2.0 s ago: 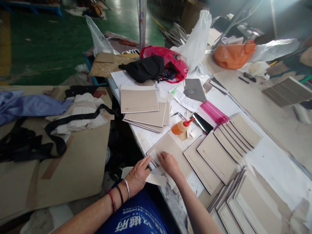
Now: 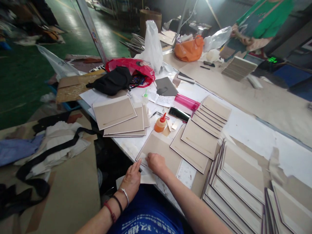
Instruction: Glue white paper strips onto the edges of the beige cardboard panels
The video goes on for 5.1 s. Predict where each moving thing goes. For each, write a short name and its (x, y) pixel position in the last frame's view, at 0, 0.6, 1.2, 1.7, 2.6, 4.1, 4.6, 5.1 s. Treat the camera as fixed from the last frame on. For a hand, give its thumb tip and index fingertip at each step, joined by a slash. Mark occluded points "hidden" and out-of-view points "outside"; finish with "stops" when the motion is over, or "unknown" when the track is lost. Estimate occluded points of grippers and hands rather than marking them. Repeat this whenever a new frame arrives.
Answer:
bunch of white paper strips: (140, 178) (120, 181) (120, 178) (119, 177) (119, 178) hidden (179, 163) (165, 164)
white paper strip: (149, 162) (156, 168) (155, 167) (155, 167) (164, 168) stops
white paper strip: hidden hidden hidden hidden hidden hidden (195, 154) (182, 151)
left hand: (136, 176)/(140, 176) (135, 180)/(137, 182) (135, 180)/(135, 183) (136, 178)/(138, 177) (135, 180)/(136, 180) unknown
right hand: (147, 158)/(149, 160) (168, 170)/(170, 174) (168, 174)/(171, 176) (169, 173)/(171, 176) (156, 189)/(160, 173) unknown

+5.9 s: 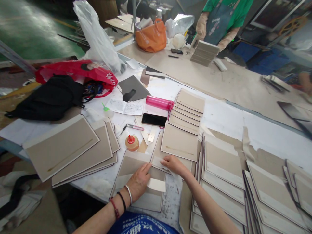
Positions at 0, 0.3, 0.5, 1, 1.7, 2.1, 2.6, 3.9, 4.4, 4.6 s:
white paper strip: (165, 166) (165, 165) (163, 163) (160, 163) (171, 168) (173, 169) (176, 169) stops
left hand: (145, 177)/(149, 179) (145, 177)/(150, 177) (146, 177)/(150, 176) (149, 171)/(153, 165) (141, 177)/(149, 178) stops
right hand: (162, 162)/(167, 166) (162, 161)/(166, 166) (162, 161)/(166, 166) (162, 161)/(165, 165) (181, 171)/(184, 174) (183, 172)/(184, 175) (184, 171)/(186, 172) (186, 173)/(187, 171) stops

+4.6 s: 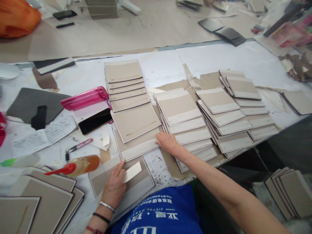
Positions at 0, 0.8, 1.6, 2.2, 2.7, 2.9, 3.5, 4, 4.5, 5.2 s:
bunch of white paper strips: (130, 173) (131, 174) (120, 184) (129, 167) (127, 163) (132, 160) (129, 157) (128, 155) (128, 154) (131, 154)
white paper strip: hidden hidden hidden hidden (129, 161) (124, 133) (116, 128) (123, 127) (124, 125) (129, 123)
left hand: (118, 181)/(127, 176) (118, 181)/(128, 175) (127, 178)/(132, 184) (133, 165)/(137, 162) (132, 162)/(136, 162) (136, 164)/(136, 160) (123, 152)/(129, 148) (121, 150)/(126, 145) (121, 150)/(127, 146) (122, 151)/(130, 145)
right hand: (157, 143)/(158, 139) (154, 157)/(154, 143) (127, 173)/(132, 178) (133, 160)/(138, 167) (142, 141)/(144, 145) (138, 130)/(142, 134) (129, 133)/(137, 132) (129, 134)/(135, 133) (128, 134)/(134, 134) (137, 130)/(141, 129)

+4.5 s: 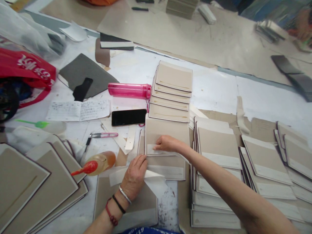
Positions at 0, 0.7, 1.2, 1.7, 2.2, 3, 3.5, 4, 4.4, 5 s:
bunch of white paper strips: (148, 175) (149, 175) (149, 179) (150, 179) (150, 177) (160, 171) (160, 167) (165, 152) (161, 136) (160, 136)
white paper strip: (165, 150) (174, 154) (174, 155) (176, 154) (174, 158) (174, 158) (174, 158) (174, 158) hidden hidden
white paper strip: hidden hidden hidden hidden hidden hidden (178, 160) (171, 128) (166, 110) (194, 112)
left hand: (142, 166)/(148, 162) (142, 166)/(151, 162) (141, 167)/(150, 163) (143, 167)/(151, 163) (143, 167)/(151, 163) (169, 187)/(167, 174) (169, 174)/(166, 172) (156, 151)/(162, 149) (151, 129)/(156, 128) (150, 129)/(157, 128)
right hand: (154, 149)/(160, 152) (167, 152)/(170, 151) (179, 150)/(182, 149) (179, 149)/(181, 147) (170, 164)/(173, 149) (159, 180)/(158, 167) (179, 162)/(176, 170) unknown

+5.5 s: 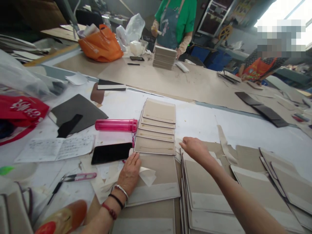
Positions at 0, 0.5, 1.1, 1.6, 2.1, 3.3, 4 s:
white paper strip: (179, 144) (151, 148) (152, 149) (153, 148) (154, 148) stops
right hand: (180, 144)/(183, 148) (144, 145)/(149, 149) (143, 145)/(147, 149) (147, 149)/(151, 147) (172, 147)/(174, 150) (172, 148)/(173, 150) (155, 165)/(157, 150)

